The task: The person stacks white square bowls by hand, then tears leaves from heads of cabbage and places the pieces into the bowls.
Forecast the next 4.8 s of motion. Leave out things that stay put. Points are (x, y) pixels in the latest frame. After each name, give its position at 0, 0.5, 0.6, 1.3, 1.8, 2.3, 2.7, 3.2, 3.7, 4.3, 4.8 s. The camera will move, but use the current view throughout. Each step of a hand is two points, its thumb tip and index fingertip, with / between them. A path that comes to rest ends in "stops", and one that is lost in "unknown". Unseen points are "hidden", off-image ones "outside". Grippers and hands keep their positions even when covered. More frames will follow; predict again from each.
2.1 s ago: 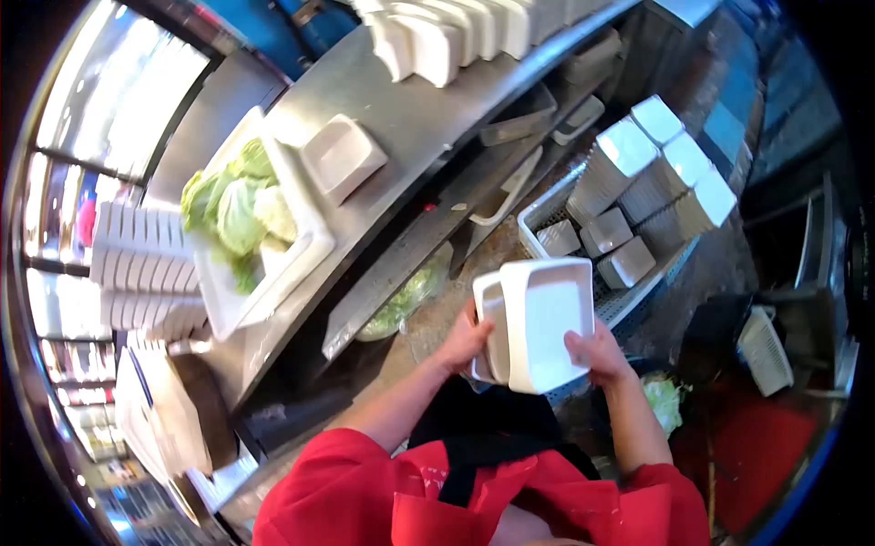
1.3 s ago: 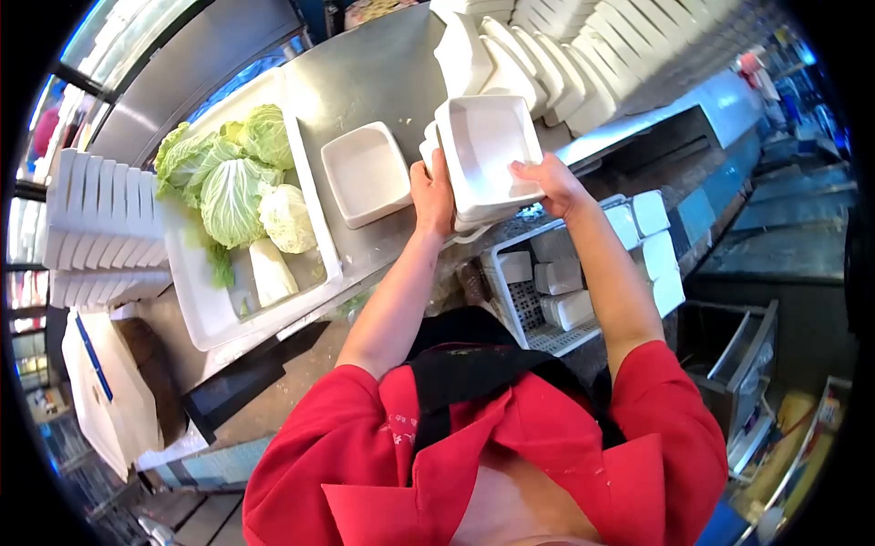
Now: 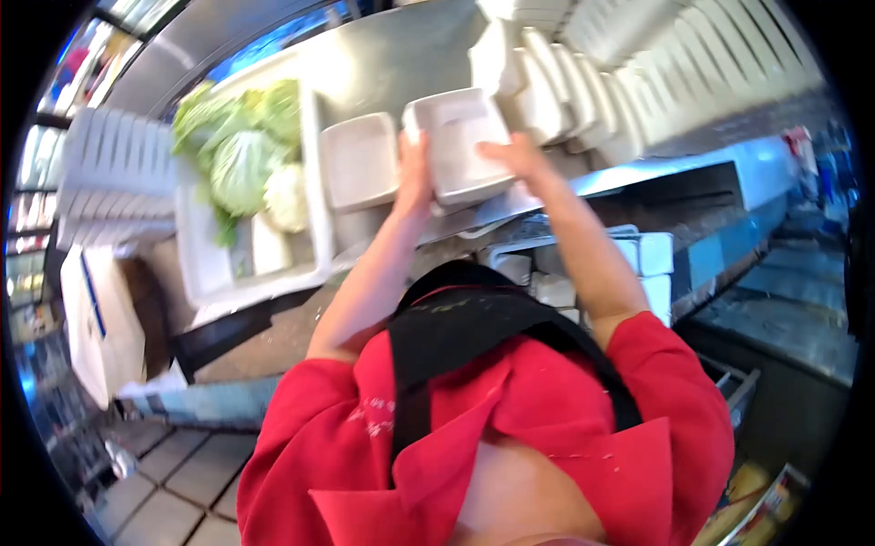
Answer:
white cabbage wedge: (269, 246) (269, 246) (265, 243) (227, 217) (235, 234) (243, 248) (243, 248) (243, 248) (243, 248) (243, 248) (245, 230)
bunch of white cabbage leaves: hidden hidden hidden hidden (473, 111) (454, 152) (459, 144) hidden hidden hidden hidden
left hand: (421, 139)/(416, 130) (246, 230)/(235, 222) (266, 247)/(247, 240) (248, 249)/(238, 200) (235, 211)/(211, 190) (451, 212)/(447, 203) (422, 178)/(420, 170) (370, 158)/(367, 155) (362, 160)/(358, 157) (241, 238)/(230, 228) (248, 249)/(243, 226)
right hand: (479, 148)/(483, 148) (485, 198)/(480, 182) (481, 200)/(474, 182) (232, 240)/(226, 189) (458, 92)/(461, 66) (447, 140)/(444, 112) (481, 199)/(475, 193) unknown

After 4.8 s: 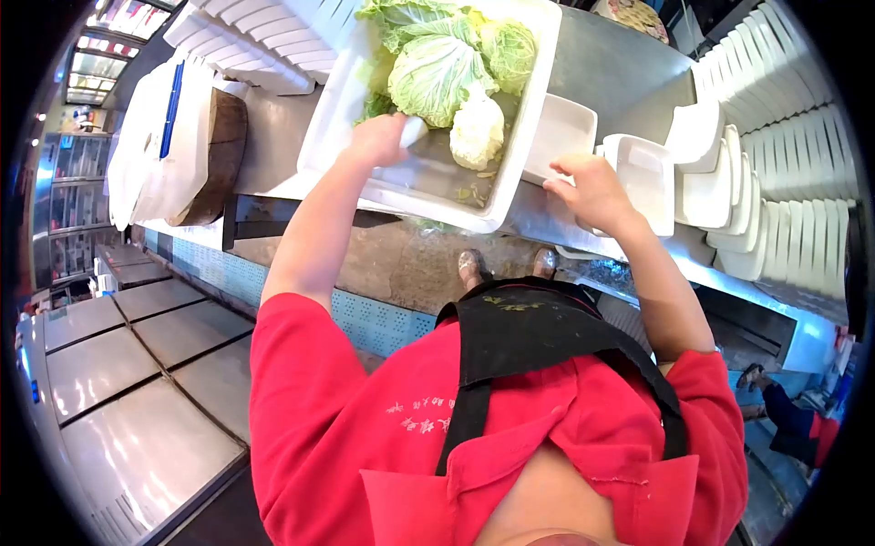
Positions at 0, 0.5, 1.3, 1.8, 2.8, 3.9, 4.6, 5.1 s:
white square bowl: (640, 184) (640, 184) (640, 184) (641, 190) (629, 182) (581, 138) stops
white cabbage wedge: (406, 132) (418, 118) (592, 142) (563, 144) (563, 144) hidden hidden hidden
pale yellow cabbage wedge: hidden hidden hidden (407, 140) (407, 140) (445, 107) (497, 119) (526, 128)
left hand: (395, 153)/(400, 127) (408, 102)/(418, 88) (522, 110)/(525, 87) (488, 152)/(490, 147) (644, 189)/(640, 162) (465, 115)/(463, 98) (492, 79)/(526, 96) (541, 100)/(574, 112)
right hand: (550, 185)/(555, 173) (437, 116)/(433, 71) (599, 126)/(592, 107) (649, 143)/(653, 132) (658, 216)/(660, 211) (462, 145)/(494, 76) (561, 118)/(559, 88) (622, 226)/(627, 218)

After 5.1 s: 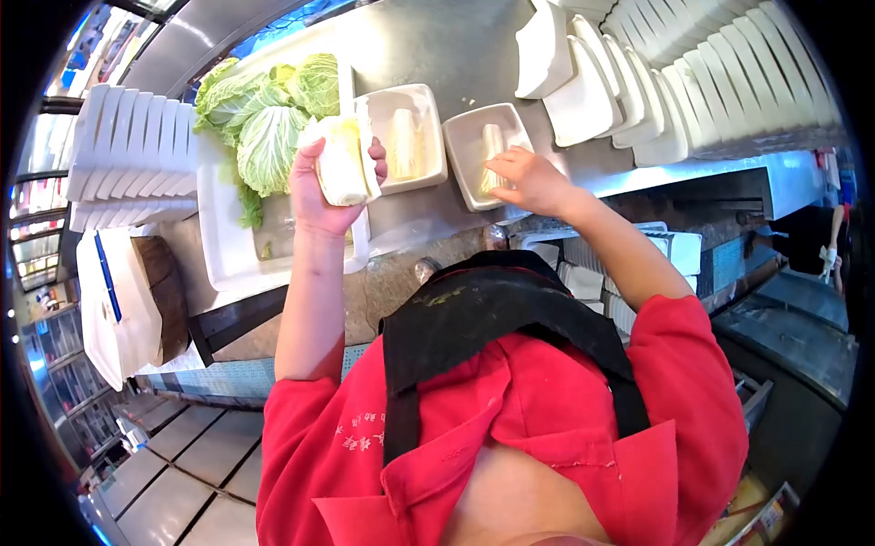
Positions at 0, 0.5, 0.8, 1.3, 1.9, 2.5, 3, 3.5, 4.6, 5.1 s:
white square bowl: (488, 154) (488, 154) (488, 154) (488, 156) (409, 118) (406, 120) (438, 170) stops
white square bowl: (543, 52) (543, 52) (543, 52) (543, 52) (543, 52) (543, 52) (543, 52) (535, 46) (419, 122) (427, 98)
pale yellow cabbage wedge: (342, 160) (454, 155) (408, 149) (291, 178) (408, 207) (416, 207) (393, 215) (431, 140) (392, 102) (379, 99)
left hand: (317, 140)/(368, 120) (435, 137)/(461, 126) (400, 134)/(424, 113) (266, 171)/(295, 136) (415, 218)/(407, 199) (425, 222)/(424, 199) (414, 223)/(406, 200) (433, 158)/(418, 150) (378, 113)/(375, 80) (376, 106)/(373, 73)
right hand: (497, 186)/(499, 175) (483, 154)/(486, 142) (513, 151)/(516, 142) (520, 154)/(531, 157) (449, 113)/(458, 118) (384, 130)/(409, 115) (527, 60)/(531, 51) (501, 77)/(528, 70) (393, 108)/(390, 89) (447, 77)/(451, 67)

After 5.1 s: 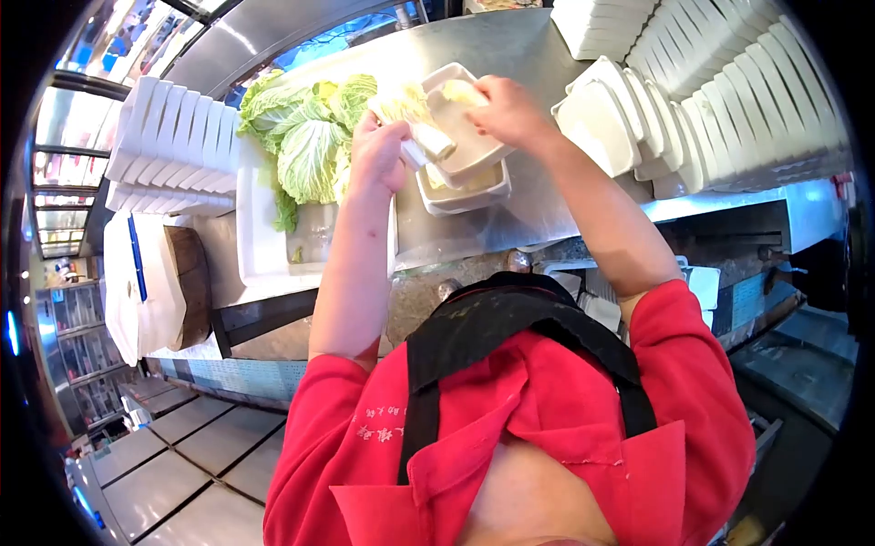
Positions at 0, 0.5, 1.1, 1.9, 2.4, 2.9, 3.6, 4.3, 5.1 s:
white square bowl: (458, 126) (457, 136) (460, 151) (460, 151) (460, 151) (460, 151) (460, 151) hidden hidden
white square bowl: (597, 128) (597, 128) (597, 128) (597, 128) (557, 125) (540, 99) (462, 148) (462, 148) (452, 134)
pale yellow cabbage wedge: (414, 123) (399, 123) (440, 116) (445, 132) (382, 138) (386, 159) (442, 110) (460, 126) (460, 130)
left hand: (412, 130)/(410, 99) (390, 107)/(382, 95) (438, 135)/(418, 103) (460, 129)/(459, 117) (384, 129)/(386, 121) (380, 161)/(382, 146) (442, 107)/(438, 100) (398, 113)/(380, 101) (394, 174)/(408, 158)
right hand: (477, 107)/(481, 98) (499, 133)/(504, 138) (450, 145)/(466, 109) (515, 114)/(526, 101) (574, 168)/(583, 159) (534, 124)/(544, 110) (453, 113)/(459, 77) (479, 106)/(499, 97) (513, 149)/(498, 133)

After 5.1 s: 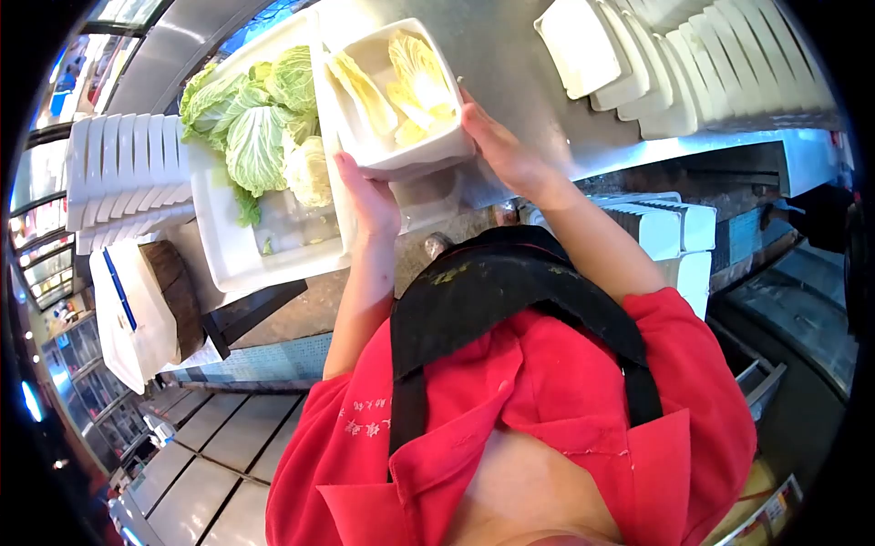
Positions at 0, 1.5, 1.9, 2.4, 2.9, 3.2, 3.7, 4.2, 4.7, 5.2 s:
white square bowl: (394, 96) outside outside stops
white square bowl: (677, 90) (677, 90) (675, 76) (652, 89) (557, 73) (459, 101) (427, 132) stops
white square bowl: (651, 74) (651, 74) (651, 74) (636, 70) (541, 11) (425, 37) (417, 65) stops
pair of white square bowls: (591, 51) (591, 51) (591, 51) (589, 56) (494, 98) (415, 125) (443, 176) stops
small pale cabbage head: (309, 172) (309, 172) (309, 172) (309, 172) (309, 172) (309, 172) (312, 165) (284, 214) (270, 211) (290, 210)
pale yellow cabbage wedge: (403, 90) outside outside stops
left hand: (337, 153)/(354, 128) outside outside (626, 34)/(584, 7) (491, 64)/(517, 66) (392, 119)/(394, 98) (305, 179)/(282, 162) (266, 235)/(244, 202) (265, 226)/(245, 205) (290, 235)/(255, 186)
right hand: (465, 104)/(451, 85) outside (675, 89)/(697, 79) (639, 115)/(649, 97) (566, 134)/(565, 65) (458, 177)/(430, 115) (425, 211)/(395, 169) (271, 206)/(274, 165) (263, 215)/(262, 190) (295, 224)/(263, 198)

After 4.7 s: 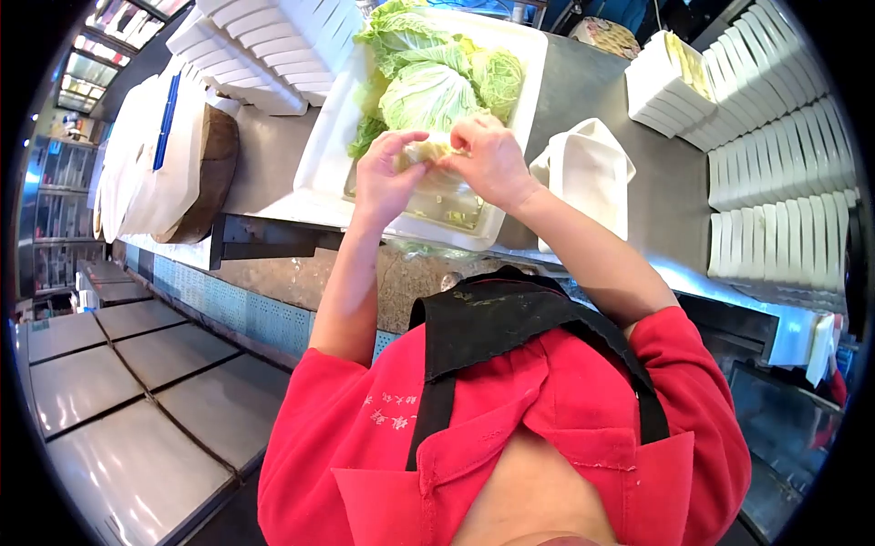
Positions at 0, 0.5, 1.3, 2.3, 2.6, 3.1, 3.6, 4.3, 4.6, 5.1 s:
white square bowl: (591, 188) (591, 188) (591, 188) (591, 188) (591, 188) (661, 194) (731, 82) (759, 102) stops
white square bowl: (602, 139) (602, 139) (602, 139) (602, 139) (602, 139) (602, 139) (589, 171) (693, 51) (701, 61) (703, 53)
small pale cabbage head: (429, 158) (417, 172) (431, 140) (368, 162) stops
large pale cabbage leaf: hidden hidden hidden (601, 191) (599, 192) (652, 193) (713, 77) hidden hidden hidden
small pale cabbage leaf: hidden hidden hidden (511, 163) (538, 169) (582, 119) (588, 162) (691, 48) (697, 56) (700, 47)
left hand: (426, 167)/(425, 135) (414, 192)/(411, 129) (401, 138)/(368, 108) (514, 127)/(522, 120) (542, 155)/(540, 133) (589, 123)/(579, 91) (568, 136)/(566, 120) (672, 44)/(663, 52) (683, 43)/(670, 50) (679, 34)/(673, 40)
right hand: (443, 156)/(458, 137) (428, 187)/(413, 143) (436, 140)/(441, 115) (594, 185)/(597, 152) (623, 200)/(644, 189) (678, 218)/(676, 227) (734, 104)/(732, 113) (736, 103)/(737, 113) (715, 110)/(715, 115) (715, 95)/(716, 100)

